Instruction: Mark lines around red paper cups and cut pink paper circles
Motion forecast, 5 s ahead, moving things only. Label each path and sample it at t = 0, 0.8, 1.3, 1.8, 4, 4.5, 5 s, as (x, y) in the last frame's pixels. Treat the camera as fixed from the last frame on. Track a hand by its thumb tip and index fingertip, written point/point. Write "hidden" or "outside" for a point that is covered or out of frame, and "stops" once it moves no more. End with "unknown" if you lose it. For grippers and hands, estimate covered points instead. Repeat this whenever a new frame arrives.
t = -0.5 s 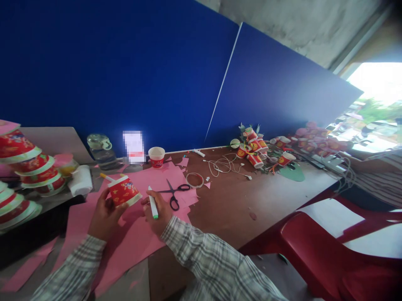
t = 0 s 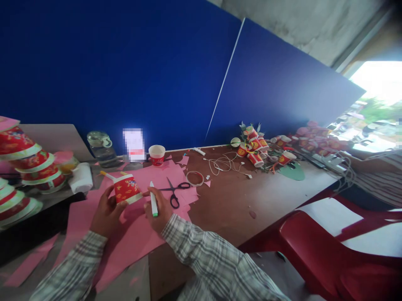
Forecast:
red patterned paper cup: (127, 190) (126, 192) (126, 194) hidden hidden (104, 168) (104, 168)
white marker with green end: (153, 201) (151, 202) (152, 203) (152, 203) (148, 204) (147, 205) (142, 209)
left hand: (127, 201)/(116, 185) (132, 204)/(123, 185) (135, 207)/(123, 186) unknown
right hand: (147, 205)/(149, 188) (145, 208)/(146, 191) (145, 209)/(146, 191) (146, 209)/(146, 192) (143, 211)/(142, 193) (143, 210)/(143, 193) (137, 221)/(137, 199)

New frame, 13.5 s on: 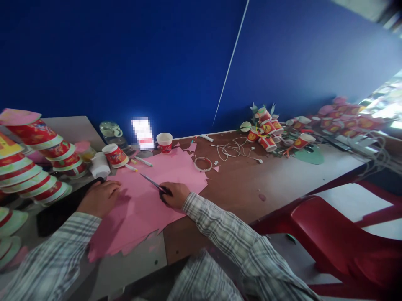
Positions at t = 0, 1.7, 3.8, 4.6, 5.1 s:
black-handled scissors: (159, 186) (159, 185) (166, 178) stops
thin tape ring: (203, 164) (187, 143) (131, 200) stops
left hand: (118, 190)/(121, 188) (180, 157)/(184, 152) (122, 216)/(119, 182) (132, 213)/(132, 187) (132, 214)/(133, 188)
right hand: (163, 196)/(158, 186) (161, 191)/(158, 187) (165, 187)/(166, 179) stops

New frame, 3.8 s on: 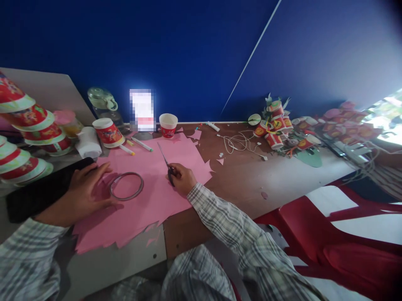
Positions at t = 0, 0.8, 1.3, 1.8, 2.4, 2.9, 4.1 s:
left hand: (116, 204)/(112, 166) (127, 202)/(128, 172) (127, 202)/(129, 173) (128, 203)/(130, 174) (126, 203)/(129, 174) (115, 188)/(117, 174) (105, 183)/(115, 171)
right hand: (167, 175)/(167, 167) (166, 176)/(167, 167) (166, 176)/(167, 167) (167, 176)/(168, 166) (167, 179)/(168, 165) (167, 177)/(172, 162) (123, 207)/(122, 182)

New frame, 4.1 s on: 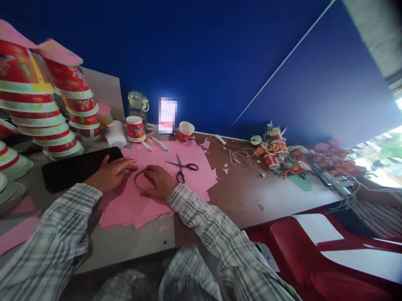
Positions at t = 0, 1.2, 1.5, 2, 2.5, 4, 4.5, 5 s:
left hand: (127, 170)/(135, 162) (130, 169)/(137, 164) (130, 171)/(136, 163) (130, 172)/(135, 164) (138, 180)/(142, 165) (141, 183)/(147, 170) (141, 182)/(150, 170) (141, 185)/(152, 171)
right hand: (140, 194)/(142, 172) (140, 194)/(142, 172) (140, 193)/(142, 171) (139, 194)/(142, 171) (139, 192)/(143, 167) (180, 172)/(183, 164) (183, 176)/(186, 165) (167, 153)/(169, 149)

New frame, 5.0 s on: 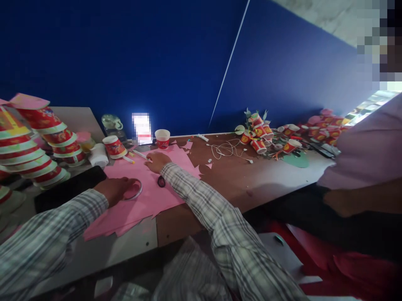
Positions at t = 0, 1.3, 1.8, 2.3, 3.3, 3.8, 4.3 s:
white marker with green end: (141, 155) (159, 169) (154, 179) (152, 172) (152, 179) (145, 203) (128, 210)
right hand: (145, 163)/(148, 158) (156, 167)/(152, 170) (148, 175)/(145, 177) (147, 172)/(146, 172) (146, 180)/(147, 180) (139, 203)/(138, 201) (121, 212)/(120, 206)

